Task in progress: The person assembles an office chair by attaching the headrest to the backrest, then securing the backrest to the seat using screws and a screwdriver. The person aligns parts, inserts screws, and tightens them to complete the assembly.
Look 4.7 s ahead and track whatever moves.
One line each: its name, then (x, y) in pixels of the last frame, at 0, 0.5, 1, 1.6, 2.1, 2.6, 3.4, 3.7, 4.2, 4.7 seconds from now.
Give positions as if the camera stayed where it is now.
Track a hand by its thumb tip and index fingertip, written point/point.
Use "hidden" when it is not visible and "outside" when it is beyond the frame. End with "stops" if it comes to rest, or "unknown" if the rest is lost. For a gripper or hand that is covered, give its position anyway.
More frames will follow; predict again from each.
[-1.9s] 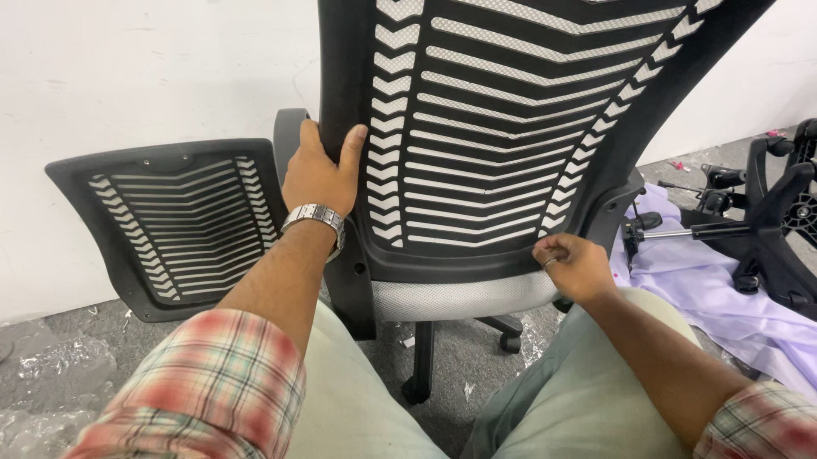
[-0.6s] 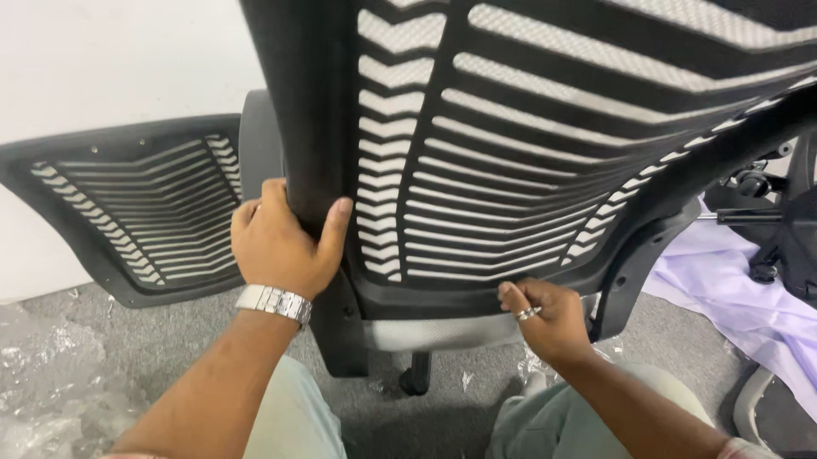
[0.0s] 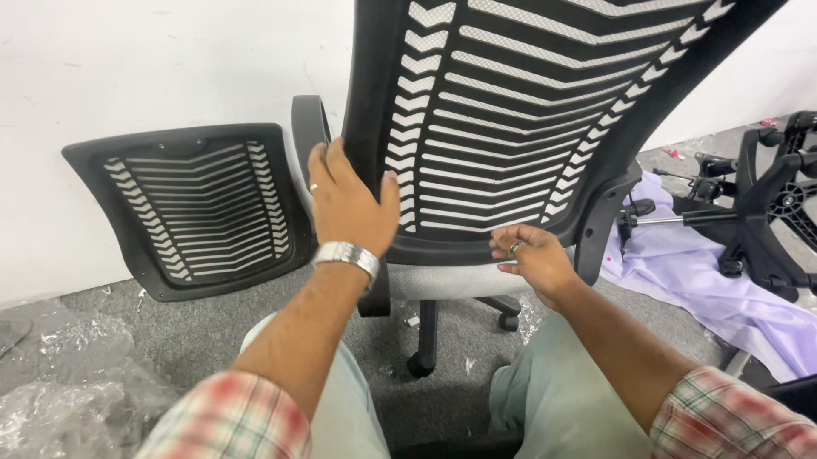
office chair with black slatted backrest: (504, 134) (447, 139) stops
left hand: (394, 175)/(345, 143) (531, 228)/(538, 254) (670, 337)/(668, 374) (682, 445)/(667, 441) outside outside/(655, 447) outside outside outside outside
right hand: (500, 236)/(492, 240) (586, 280)/(574, 277) (693, 400)/(657, 395) outside outside outside outside outside outside outside

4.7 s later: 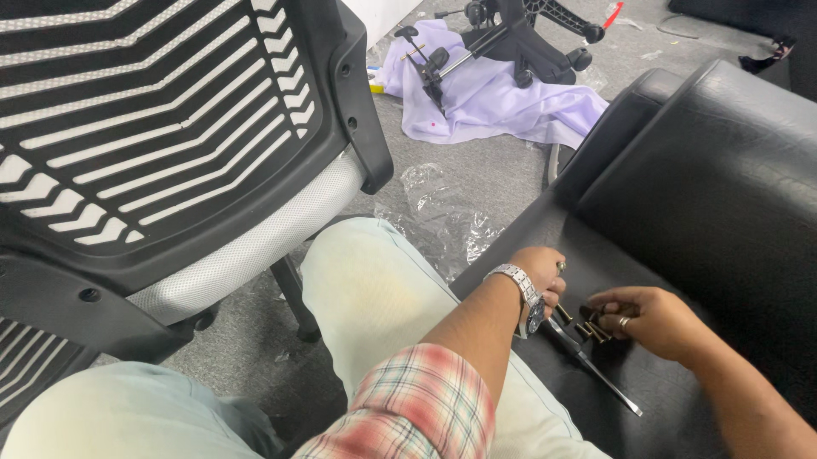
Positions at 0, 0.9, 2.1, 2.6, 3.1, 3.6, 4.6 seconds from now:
office chair with black slatted backrest: (153, 131) (153, 131) (153, 131) (174, 96) (172, 97) (156, 82) (64, 142)
brass screw: (592, 315) (626, 271) (401, 171) (319, 119) (301, 117) (292, 129) (272, 150)
left hand: (562, 254)/(561, 269) (561, 249)/(552, 261) (409, 158)/(415, 176) (220, 177)/(236, 187) (155, 196)/(190, 222) (97, 212)/(116, 257) (28, 311)/(62, 352)
right hand: (604, 318)/(598, 304) (632, 269)/(620, 276) (429, 168)/(412, 184) (343, 108)/(342, 121) (320, 111)/(324, 124) (308, 127)/(318, 138) (288, 140)/(297, 152)

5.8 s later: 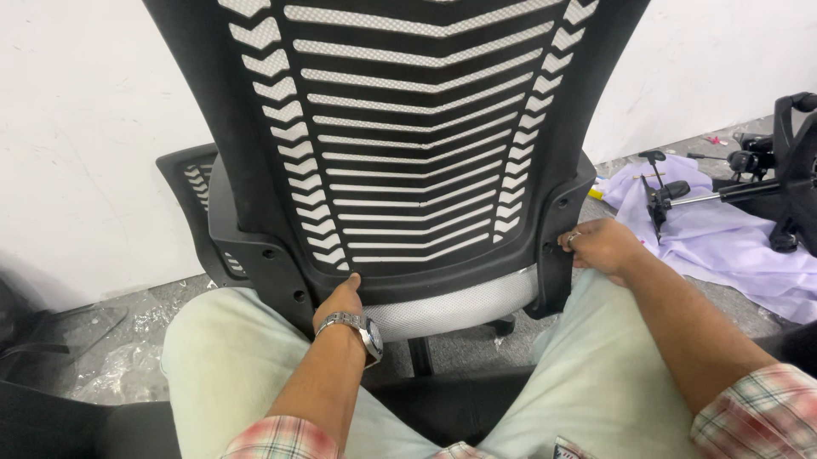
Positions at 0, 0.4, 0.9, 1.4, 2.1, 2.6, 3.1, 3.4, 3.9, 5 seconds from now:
office chair with black slatted backrest: (415, 166) (413, 165) (407, 179) (407, 186) (415, 191) (428, 193) (428, 193) (426, 183) (427, 180) (408, 175)
brass screw: (559, 241) (562, 226) (566, 203) hidden hidden hidden hidden hidden hidden (557, 209)
left hand: (356, 274)/(344, 305) (427, 263)/(412, 283) (540, 227)/(530, 213) (559, 228)/(533, 207) (565, 237)/(535, 216) (358, 217)/(355, 204) (472, 274)/(476, 280) (513, 259)/(519, 266) (505, 223)/(513, 239) (473, 252)/(492, 270)
right hand: (564, 240)/(561, 249) (554, 223)/(565, 234) (568, 208)/(569, 202) (571, 203)/(571, 199) (570, 197)/(571, 201) (581, 196)/(595, 196) (578, 200)/(593, 200) (566, 191)/(577, 191) (566, 187)/(575, 187) (567, 208)/(563, 206)

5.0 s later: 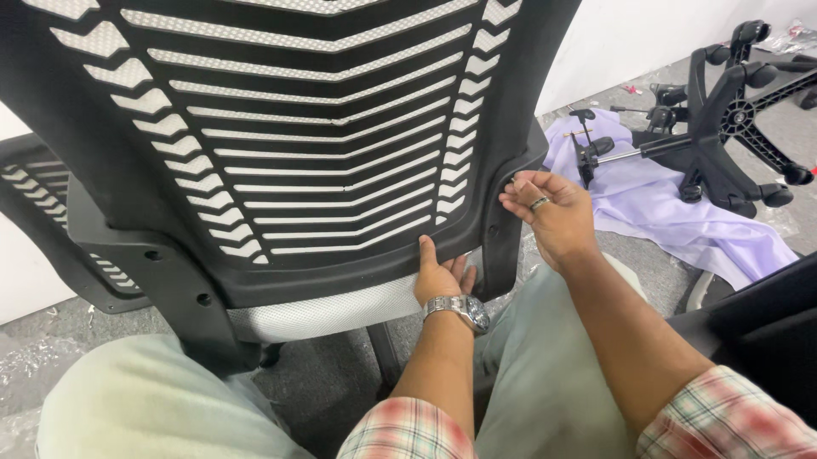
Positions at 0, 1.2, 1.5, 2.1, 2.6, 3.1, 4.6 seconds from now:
office chair with black slatted backrest: (338, 153) (340, 146) (341, 147) (330, 131) (336, 139) (343, 146) (354, 157)
left hand: (421, 236)/(444, 252) (418, 232)/(446, 238) (420, 234)/(443, 242) (413, 233)/(437, 248) (417, 236)/(440, 260) (418, 230)/(445, 250) (435, 226)/(452, 248)
right hand: (520, 183)/(516, 180) (512, 180)/(517, 180) (517, 180)/(538, 166) (516, 179)/(526, 143) (514, 179)/(515, 145) (516, 180)/(517, 149) (525, 176)/(531, 182)

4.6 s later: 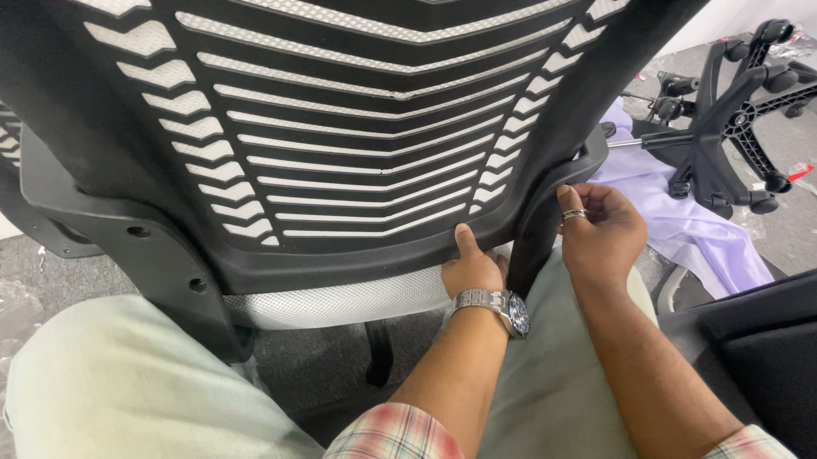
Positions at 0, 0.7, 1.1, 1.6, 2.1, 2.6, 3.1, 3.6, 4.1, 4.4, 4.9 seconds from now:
office chair with black slatted backrest: (383, 143) (393, 148) (389, 148) (381, 141) (379, 135) (356, 128) (365, 108) stops
left hand: (456, 227)/(468, 251) (468, 224)/(478, 260) (466, 225)/(482, 257) (462, 224)/(477, 256) (462, 226)/(481, 252) (450, 228)/(466, 248) (630, 282)/(635, 290) (721, 362)/(710, 392) (698, 399)/(686, 404) (720, 388)/(692, 406) (701, 260)/(693, 282)
right hand: (564, 187)/(570, 194) (564, 198)/(569, 191) (542, 210)/(565, 186) (547, 210)/(559, 185) (570, 204)/(568, 197) (591, 233)/(590, 223) (675, 288)/(670, 278) (708, 418)/(698, 403) outside/(648, 457) (648, 454)/(673, 434) outside

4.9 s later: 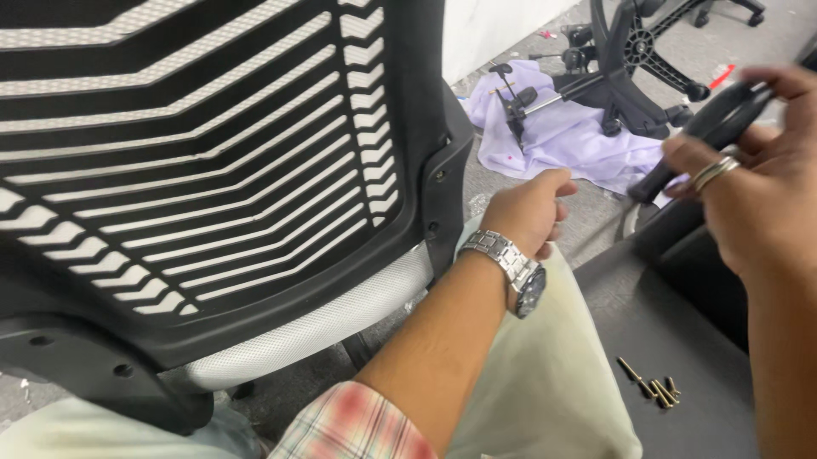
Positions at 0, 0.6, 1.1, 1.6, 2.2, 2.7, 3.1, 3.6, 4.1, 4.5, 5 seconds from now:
office chair with black slatted backrest: (230, 172) (230, 172) (230, 172) (230, 172) (230, 172) (230, 172) (230, 172) (230, 172) (229, 163) (242, 154) (251, 154)
black-handled screwdriver: (664, 172) (499, 237) (484, 230) (478, 228) (479, 225) (481, 223) (482, 219) (488, 218) (491, 215) (501, 211) (498, 205)
left hand: (562, 178)/(570, 198) (464, 178)/(483, 176) (452, 178)/(475, 171) (448, 176)/(471, 169) (448, 172)/(469, 167) (450, 168)/(469, 165) (445, 168)/(464, 164) (420, 187)/(441, 194) (369, 214)/(391, 241) (368, 228)/(392, 232) (365, 227)/(395, 230)
right hand: (669, 146)/(738, 83) (523, 281)/(530, 244) (510, 272)/(513, 230) (503, 270)/(507, 227) (519, 231)/(506, 222) (521, 233)/(509, 243) (508, 248)/(521, 224) (510, 242)/(519, 227) (511, 239)/(527, 227) (528, 213)/(538, 215) (523, 207)/(526, 221)

